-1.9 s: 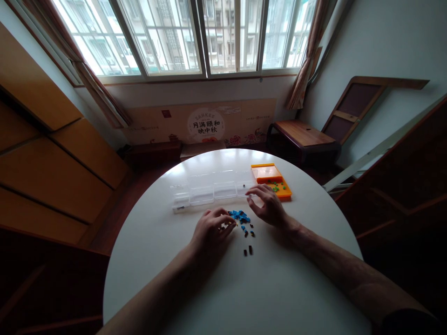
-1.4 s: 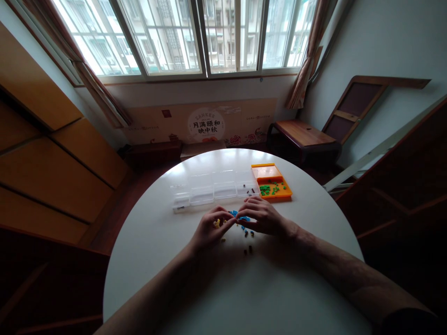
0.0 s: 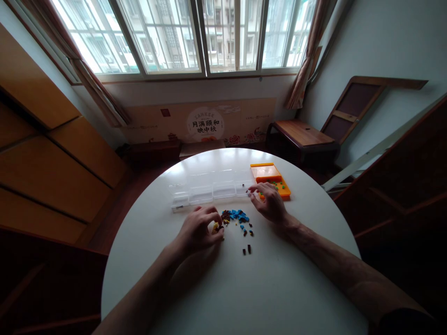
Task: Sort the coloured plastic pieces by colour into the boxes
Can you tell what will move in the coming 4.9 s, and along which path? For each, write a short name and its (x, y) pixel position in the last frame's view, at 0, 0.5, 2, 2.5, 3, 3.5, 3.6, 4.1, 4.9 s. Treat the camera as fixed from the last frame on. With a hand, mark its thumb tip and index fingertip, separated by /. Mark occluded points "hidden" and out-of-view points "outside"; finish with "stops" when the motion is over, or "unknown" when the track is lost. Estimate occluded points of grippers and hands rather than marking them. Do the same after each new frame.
brown plastic piece: (244, 251) (244, 251) (244, 251) (244, 251) (244, 250) (242, 248) (242, 247) (236, 223) (237, 209)
brown plastic piece: (245, 233) (245, 233) (244, 231) (242, 229) (240, 227) (242, 204) (247, 191) hidden hidden
left hand: (220, 229)/(220, 227) (222, 224)/(221, 225) (223, 226)/(225, 224) (241, 258)/(240, 245) (241, 253)/(244, 247) (241, 250)/(243, 247) (242, 249)/(243, 247) (235, 227)/(236, 227) (233, 220)/(233, 221)
right hand: (252, 194)/(250, 192) (250, 197)/(247, 196) (246, 231)/(246, 230) (245, 227)/(243, 229) (245, 226)/(242, 228) (245, 204)/(244, 206) (251, 192)/(250, 193) (243, 211)/(239, 208) (240, 211)/(238, 209)

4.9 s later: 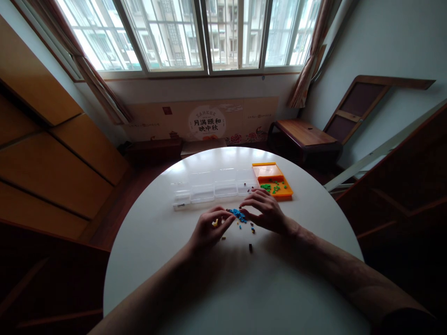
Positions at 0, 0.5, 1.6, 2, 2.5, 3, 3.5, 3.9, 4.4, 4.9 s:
brown plastic piece: (240, 208) (249, 191) hidden hidden hidden hidden hidden hidden hidden hidden
long brown plastic piece: (251, 248) (251, 248) (249, 248) (248, 240) (236, 218) (236, 218) (238, 213) (249, 190) hidden hidden
left hand: (235, 219)/(236, 220) (246, 245)/(250, 234) (246, 253)/(250, 254) (247, 243)/(248, 238) (238, 222)/(235, 220) (239, 222)/(236, 219) (236, 218)/(236, 216) (234, 220)/(234, 219) (230, 218)/(231, 218) (229, 221)/(231, 219)
right hand: (242, 211)/(241, 209) (253, 192)/(252, 191) (250, 199)/(247, 199) (248, 203)/(245, 204) (238, 227)/(238, 222) (240, 224)/(237, 223) (241, 218)/(240, 217) (254, 190)/(255, 192) (253, 193)/(252, 195) (250, 217)/(252, 221)

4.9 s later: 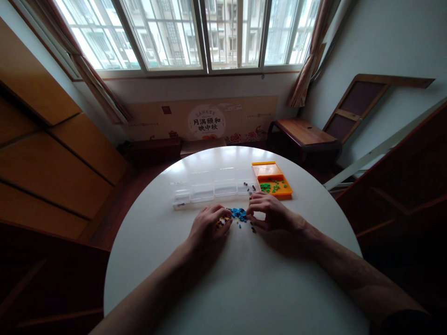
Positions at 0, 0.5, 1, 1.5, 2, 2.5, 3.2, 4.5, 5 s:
small dark plastic piece: (251, 223) (251, 220) (250, 217) (250, 196) hidden hidden hidden hidden hidden
left hand: (229, 220)/(231, 218) (230, 221)/(230, 220) (230, 221)/(231, 220) (230, 220)/(231, 220) (226, 218)/(228, 218) (227, 220)/(230, 218) (233, 220)/(232, 219) (233, 234)/(231, 228) (233, 232)/(233, 230)
right hand: (249, 216)/(252, 220) (254, 222)/(262, 222) (253, 220)/(256, 222) (254, 194)/(254, 198) (247, 205)/(247, 208) (244, 212)/(244, 214) (240, 215)/(239, 215) (256, 189)/(256, 187) (245, 209)/(243, 210)

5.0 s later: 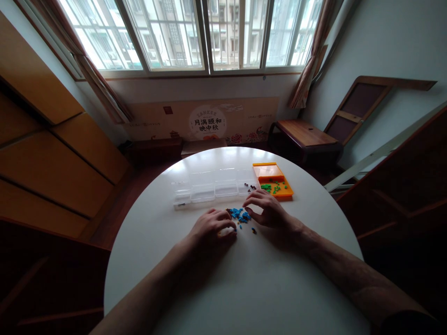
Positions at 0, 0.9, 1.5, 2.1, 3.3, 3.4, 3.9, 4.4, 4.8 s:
blue plastic piece: (235, 229) (229, 189) stops
blue plastic piece: hidden hidden hidden (234, 211) (227, 193) (226, 197) (225, 197) (223, 194) (222, 194)
left hand: (234, 232)/(234, 231) (230, 190)/(228, 193) (233, 205)/(233, 203) (234, 218)/(235, 216) (225, 197)/(227, 195) (224, 200)/(226, 199) (224, 197)/(224, 198) (221, 196)/(223, 194) (220, 196)/(223, 196)
right hand: (246, 209)/(244, 210) (242, 219)/(242, 219) (245, 213)/(244, 213) (247, 215)/(244, 216) (244, 215)/(244, 215) (244, 218)/(244, 217) stops

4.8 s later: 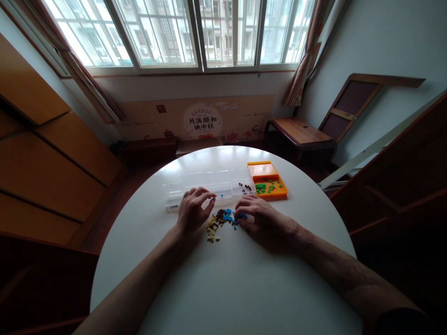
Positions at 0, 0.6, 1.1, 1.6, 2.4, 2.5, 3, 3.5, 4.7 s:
blue plastic piece: hidden (237, 215) (233, 212) (216, 194) hidden hidden hidden hidden hidden
blue plastic piece: hidden hidden hidden hidden hidden hidden (235, 216) (234, 212) (216, 196)
left hand: (212, 198)/(215, 198) (223, 216)/(226, 215) (231, 214)/(230, 215) (214, 195)/(216, 194) (222, 205)/(223, 206) (223, 206)/(225, 207) (224, 208)/(225, 209) (231, 221)/(231, 215) (215, 198)/(215, 197)

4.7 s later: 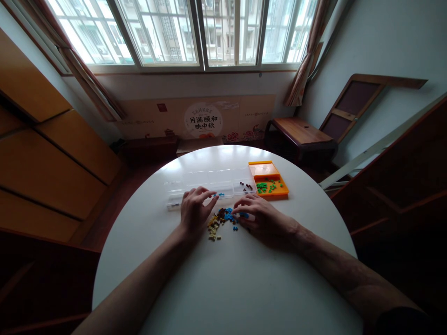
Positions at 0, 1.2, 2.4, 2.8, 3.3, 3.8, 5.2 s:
blue plastic piece: hidden (237, 213) (234, 213) (231, 211) (218, 194) (218, 195) hidden
left hand: (217, 196)/(216, 196) (224, 206)/(224, 207) (233, 215)/(232, 213) (230, 211)/(229, 212) (217, 195)/(216, 198) (216, 196)/(217, 198) (220, 201)/(218, 203)
right hand: (238, 219)/(233, 216) (237, 216)/(238, 218) (237, 215)/(239, 213) (237, 216)/(240, 214) (244, 217)/(246, 219) stops

